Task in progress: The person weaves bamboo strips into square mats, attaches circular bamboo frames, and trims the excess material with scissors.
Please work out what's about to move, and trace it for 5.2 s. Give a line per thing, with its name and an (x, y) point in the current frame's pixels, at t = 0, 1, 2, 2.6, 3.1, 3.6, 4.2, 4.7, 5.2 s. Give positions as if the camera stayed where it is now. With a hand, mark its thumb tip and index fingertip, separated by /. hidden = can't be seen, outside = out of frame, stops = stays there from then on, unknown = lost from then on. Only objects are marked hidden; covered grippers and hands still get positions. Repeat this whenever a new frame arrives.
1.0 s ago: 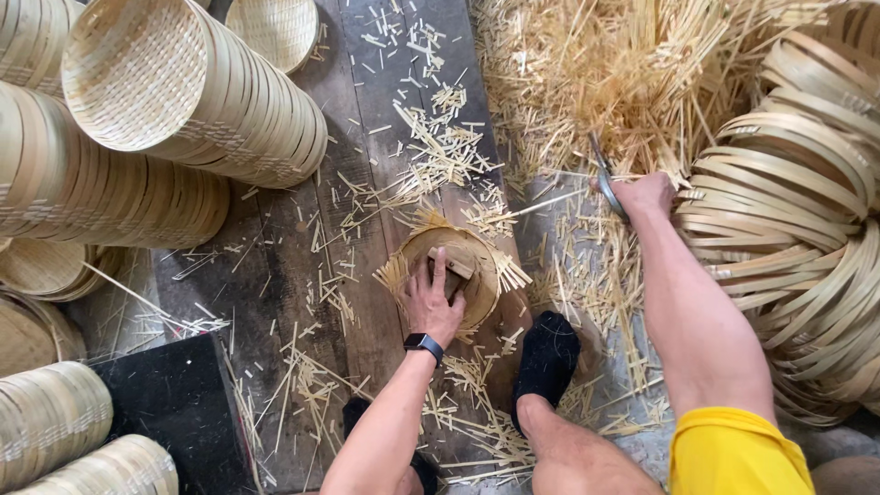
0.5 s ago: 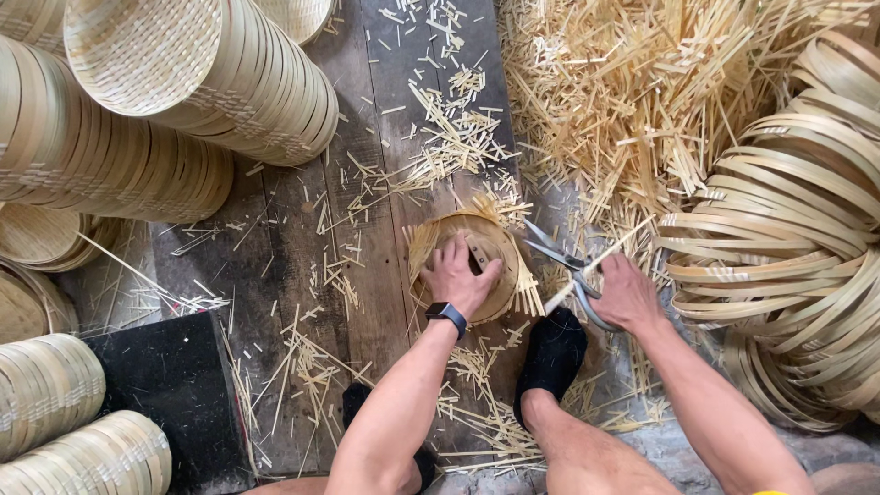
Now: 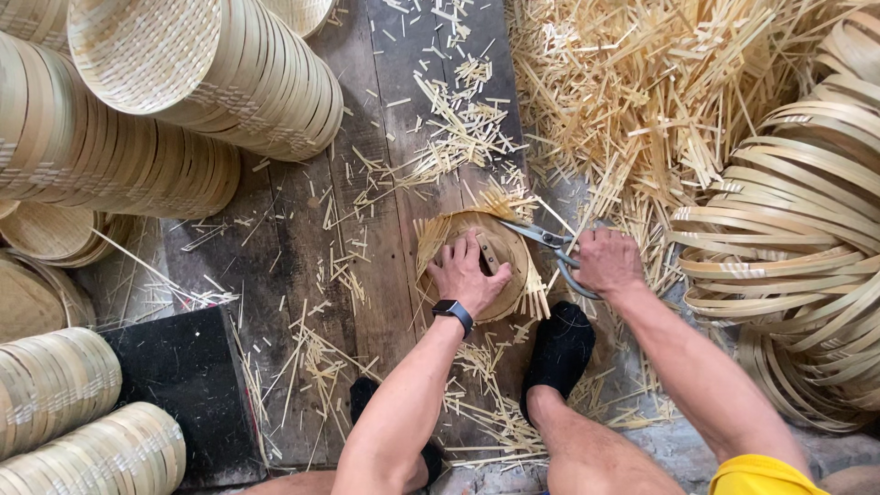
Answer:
large metal scissors: (557, 245) (537, 242) (560, 253) (555, 246) (558, 252) (553, 247) (547, 244) (558, 248) (561, 245)
round bamboo tray with wooden mold: (474, 267) (481, 277) (480, 276) (473, 270) (483, 268) (495, 264) (485, 265) (487, 271) (479, 267)
left hand: (508, 272)/(473, 230) (498, 307)/(510, 266) (504, 305)/(499, 245) (515, 273)/(463, 237) (513, 294)/(494, 238) (506, 304)/(521, 254) (514, 278)/(485, 227) (505, 303)/(507, 244) (504, 285)/(492, 225)
right hand: (566, 257)/(593, 251) (564, 247)/(580, 242) (572, 246)/(593, 246) (572, 253)/(596, 238) (563, 253)/(591, 258) (583, 254)/(596, 242) (570, 243)/(589, 246) (584, 250)/(604, 252) (591, 254)/(598, 263)

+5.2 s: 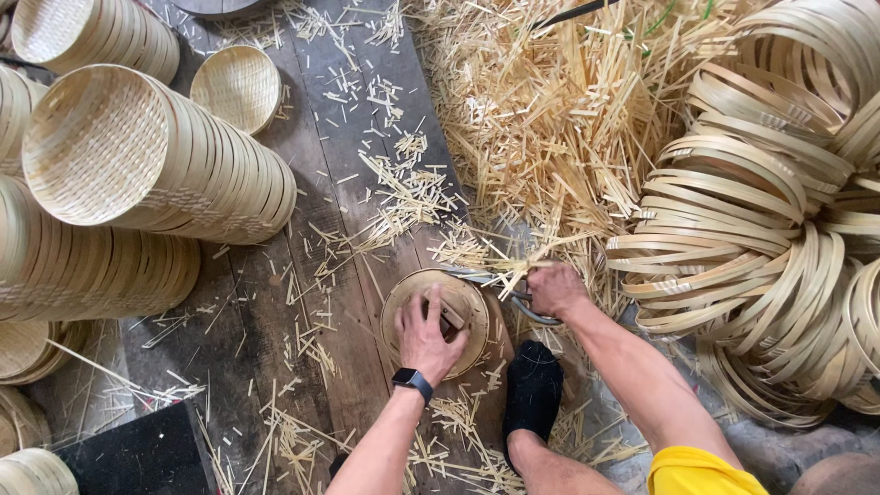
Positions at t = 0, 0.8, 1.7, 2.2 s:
large metal scissors: (509, 286) (498, 286) (578, 270) (578, 270)
round bamboo tray with wooden mold: (435, 323) (444, 323) (475, 344) (481, 339)
left hand: (463, 335)/(439, 281) (446, 342)/(465, 303) (466, 287)/(457, 282) (433, 321)/(429, 320)
right hand: (541, 289)/(549, 296) (524, 299)/(544, 284) (509, 315)/(517, 310) (528, 328)/(535, 317)

